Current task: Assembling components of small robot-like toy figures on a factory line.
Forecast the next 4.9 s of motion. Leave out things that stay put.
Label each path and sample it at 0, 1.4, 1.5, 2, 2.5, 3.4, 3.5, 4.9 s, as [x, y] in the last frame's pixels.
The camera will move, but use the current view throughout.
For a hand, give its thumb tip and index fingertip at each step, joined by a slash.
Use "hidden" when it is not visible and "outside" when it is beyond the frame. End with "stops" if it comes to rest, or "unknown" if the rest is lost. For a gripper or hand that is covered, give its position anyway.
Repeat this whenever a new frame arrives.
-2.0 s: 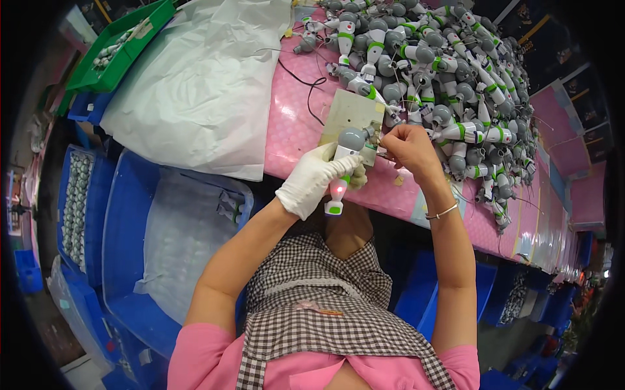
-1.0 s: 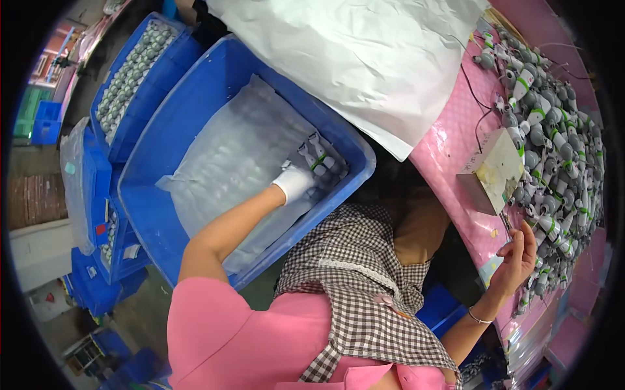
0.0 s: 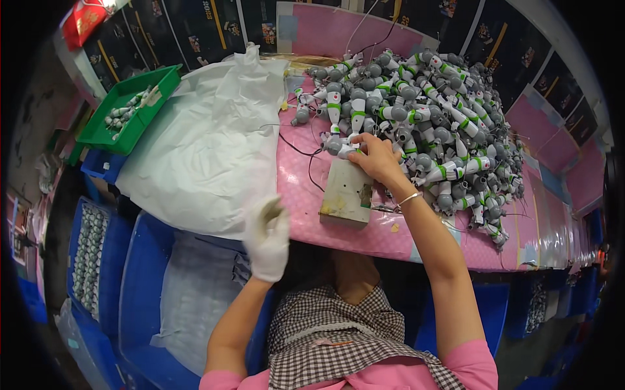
white and grey toy robot arm with green band: [353, 149] [349, 256] [348, 265] [355, 251] [344, 229] [299, 242] [266, 258] hidden
left hand: [283, 214]/[275, 198] [324, 219]/[362, 231] [326, 231]/[362, 243] [367, 241]/[365, 241] [348, 209]/[355, 213] [272, 219]/[305, 216] [245, 239]/[272, 236] [226, 251]/[219, 243]
right hand: [352, 158]/[358, 140] [398, 192]/[386, 184] [402, 195]/[391, 186] [376, 202]/[373, 206] [372, 198]/[371, 208] [399, 186]/[386, 188] [411, 192]/[400, 188] [352, 133]/[368, 112]

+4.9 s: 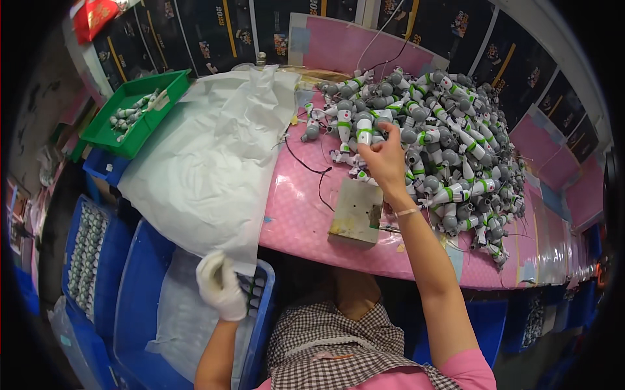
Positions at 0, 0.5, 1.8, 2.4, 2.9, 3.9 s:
white and grey toy robot arm with green band: [364, 132] [353, 215] [347, 269] [349, 252] [349, 246] [246, 311]
left hand: [230, 264]/[224, 256] [336, 190]/[354, 185] [365, 266]/[360, 263] [348, 226]/[358, 235] [357, 227]/[363, 228] [253, 326]/[255, 323]
right hand: [362, 150]/[378, 130] [369, 263]/[373, 243] [394, 215]/[387, 218] [383, 218]/[383, 214] [383, 216]/[386, 221] [430, 236]/[426, 229]

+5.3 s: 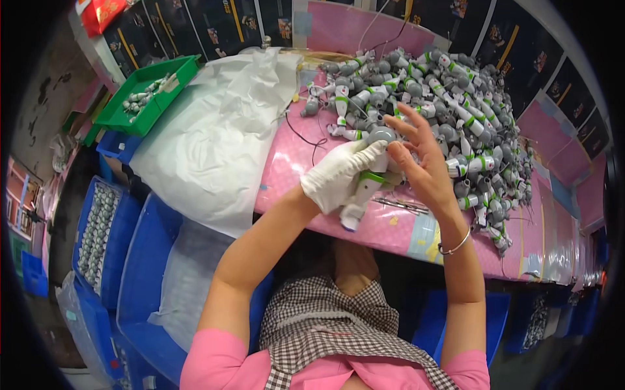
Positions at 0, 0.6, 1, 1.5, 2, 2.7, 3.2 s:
white and grey toy robot arm with green band: [370, 177] [340, 186] [325, 208] [331, 257] [345, 260] [337, 224] [342, 217]
left hand: [380, 150]/[390, 152] [316, 167]/[336, 158] [298, 177]/[335, 179] [314, 223]/[352, 236] [330, 227]/[365, 241] [355, 219]/[347, 211] [351, 200]/[358, 205]
right hand: [395, 143]/[401, 110] [365, 228]/[355, 201] [363, 230]/[359, 218] [384, 193]/[373, 187] [400, 193]/[388, 190] [379, 193]/[380, 193] [378, 192]/[382, 198]

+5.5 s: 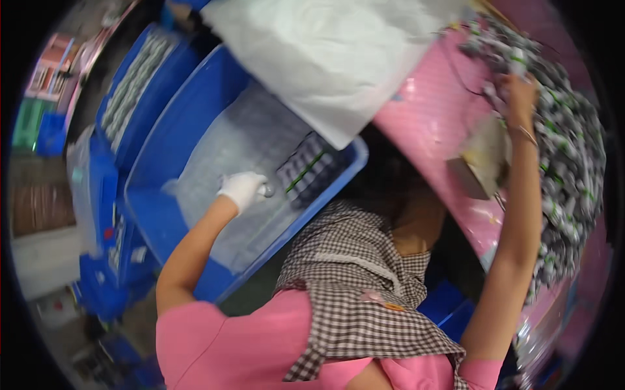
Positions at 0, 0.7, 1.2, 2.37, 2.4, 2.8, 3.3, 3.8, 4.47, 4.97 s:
white and grey toy robot arm with green band: [249, 186] [281, 200] hidden hidden hidden hidden hidden hidden hidden hidden
white and grey toy robot arm with green band: [518, 64] [522, 155] [500, 185] [455, 238] [454, 238] [454, 247] [503, 205] [489, 179] [492, 178] [413, 130]
small thin swab stick: hidden hidden hidden hidden hidden hidden [514, 198] [510, 186] [467, 180] [483, 212]
left hand: [266, 198]/[269, 184] [286, 211]/[293, 208] [462, 136]/[466, 129] [438, 183]/[454, 218] [439, 184]/[454, 218] [441, 202]/[449, 226] [456, 168]/[457, 139] [453, 147]/[449, 129] [461, 167]/[448, 147] [385, 120]/[407, 115]
right hand: [509, 74]/[520, 72] [522, 193]/[515, 172] [482, 213]/[471, 195] [508, 195]/[501, 180] [509, 196]/[501, 180] [503, 202]/[496, 189] [509, 209]/[511, 209] [506, 200]/[508, 196] [465, 189]/[474, 181] [463, 176]/[466, 178]

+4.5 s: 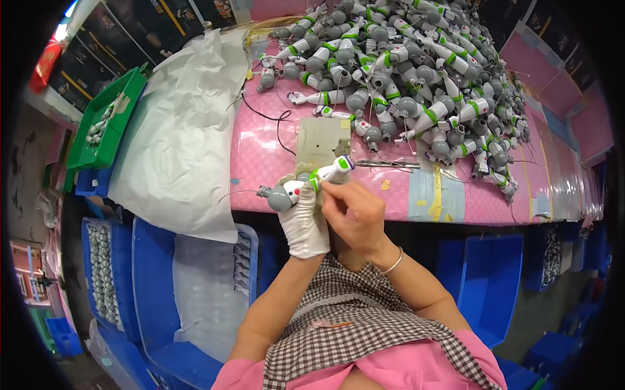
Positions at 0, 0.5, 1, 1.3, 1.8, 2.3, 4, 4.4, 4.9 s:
white and grey toy robot arm with green band: [310, 181] [274, 178] [277, 174] [266, 186] [310, 226] [341, 254] [325, 195] [210, 273] [249, 337]
white and grey toy robot arm with green band: [323, 97] [323, 97] [323, 97] [323, 97] [323, 97] [323, 97] [323, 97] [322, 100] [313, 119]
small thin swab stick: [320, 189] [365, 193] [403, 197] [423, 199] [400, 135] hidden hidden hidden hidden
left hand: [311, 184]/[296, 176] [268, 185]/[279, 169] [267, 173]/[277, 163] [243, 178]/[249, 157] [296, 206]/[323, 193] [340, 240]/[357, 234] [323, 174]/[334, 176] [209, 260]/[212, 253] [259, 353]/[260, 348]
right hand: [328, 196]/[326, 184] [323, 186]/[327, 185] [323, 185]/[327, 185] [408, 187]/[409, 177] [401, 161]/[399, 155] [380, 171]/[367, 169] [364, 150]/[367, 160] [318, 97]/[321, 96] [377, 24]/[377, 23]

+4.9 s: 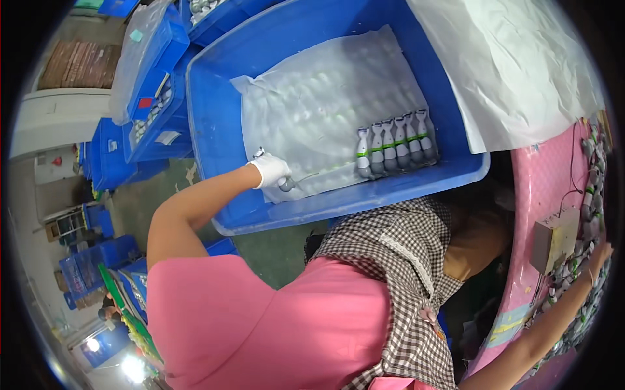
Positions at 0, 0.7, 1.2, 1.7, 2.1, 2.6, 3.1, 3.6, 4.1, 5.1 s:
white and grey toy robot arm with green band: [562, 194] [552, 197] [528, 201] [535, 206] [528, 204] [525, 210] [525, 211] [527, 211] [537, 200] [489, 253]
small thin swab stick: hidden hidden hidden [534, 259] [542, 266] [538, 231] [539, 233] [540, 233] [539, 268] hidden
left hand: [264, 194]/[269, 190] [349, 131]/[346, 136] [555, 191]/[552, 176] [554, 208]/[552, 179] [535, 216]/[536, 186] [528, 225]/[531, 196] [527, 228]/[533, 200] [527, 227]/[535, 201] [557, 189]/[559, 183] [518, 264]/[503, 264]
right hand: [592, 200]/[592, 199] [558, 232]/[565, 229] [523, 262]/[526, 241] [532, 265]/[532, 265] [533, 271]/[535, 274] [531, 241]/[539, 239] [532, 242]/[538, 240] [533, 246]/[539, 243] [529, 275]/[532, 270] [542, 259]/[541, 250]

